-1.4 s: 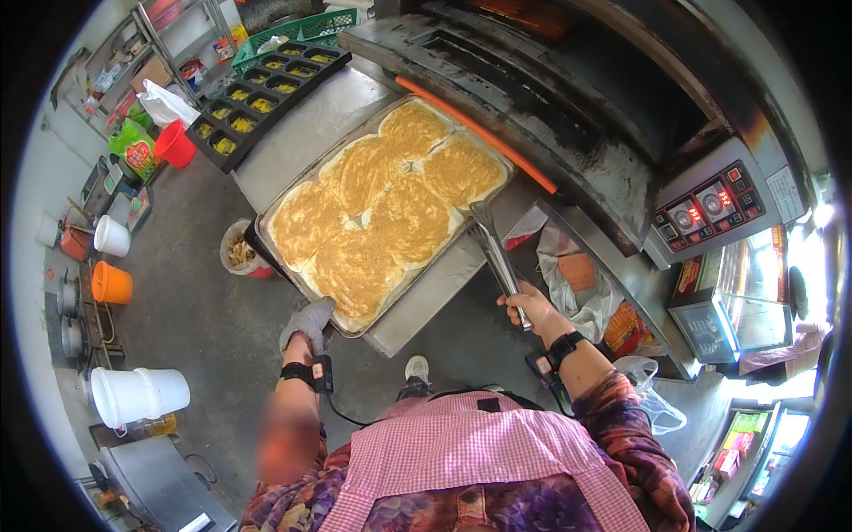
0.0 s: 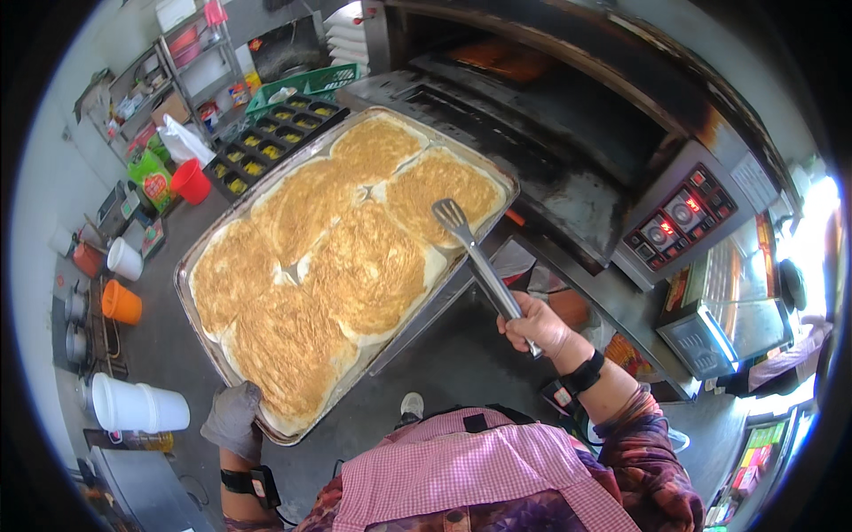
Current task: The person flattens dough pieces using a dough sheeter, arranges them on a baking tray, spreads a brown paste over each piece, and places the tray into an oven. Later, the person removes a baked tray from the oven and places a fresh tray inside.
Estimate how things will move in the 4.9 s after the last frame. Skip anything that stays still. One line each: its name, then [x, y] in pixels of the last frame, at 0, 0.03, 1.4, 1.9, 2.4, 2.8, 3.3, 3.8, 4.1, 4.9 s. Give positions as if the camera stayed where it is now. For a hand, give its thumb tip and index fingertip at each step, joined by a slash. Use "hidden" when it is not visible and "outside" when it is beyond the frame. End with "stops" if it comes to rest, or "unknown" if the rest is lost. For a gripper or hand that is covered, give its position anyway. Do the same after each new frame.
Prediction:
baking tray of paste-covered dough: [339, 259] [342, 260] [390, 153] [505, 101] [554, 86] [548, 82] [548, 82] [548, 82] hidden hidden
metal tongs: [486, 274] [491, 273] [558, 258] [616, 365] [633, 405] [643, 348] [635, 341] stops
oven door with orange handle: [495, 149] [495, 149] [495, 149] [495, 149] [495, 149] [495, 149] [414, 160] [419, 110] [436, 77] [421, 80]
left hand: [256, 391]/[257, 401] [255, 390]/[254, 395] [309, 230]/[322, 223] [501, 159]/[495, 163] [559, 136]/[547, 121] [372, 350]/[421, 336] [419, 250]/[428, 246] [434, 133]/[440, 135] [482, 44]/[501, 63] [483, 50]/[504, 73]
right hand: [508, 330]/[494, 303] [513, 329]/[500, 303] [557, 312]/[559, 301] [600, 428]/[600, 408] [605, 448]/[610, 436] [622, 366]/[624, 363] [656, 386]/[664, 368] unknown

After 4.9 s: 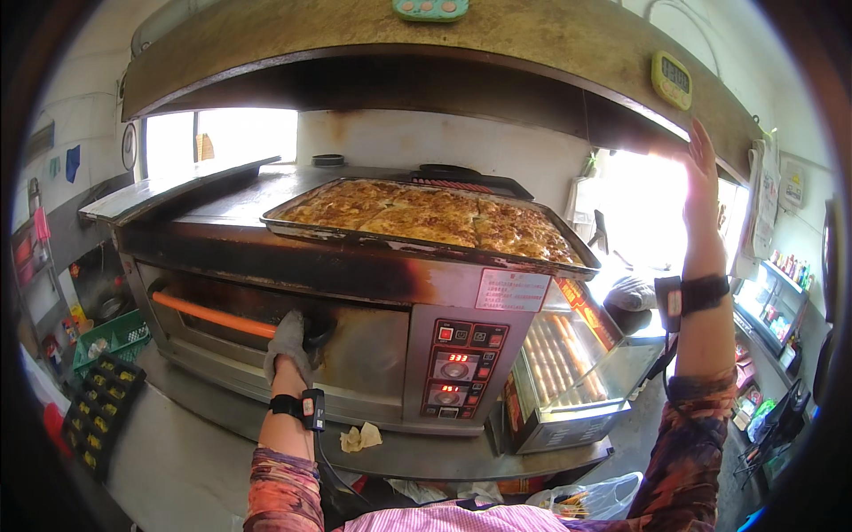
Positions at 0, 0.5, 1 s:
oven door with orange handle: [266, 340] [288, 343] [288, 343]
left hand: [294, 313]/[309, 323] [294, 314]/[308, 320] [358, 423]/[373, 429]
right hand: [678, 157]/[685, 125] [614, 371]/[621, 352] [583, 505]/[588, 498]

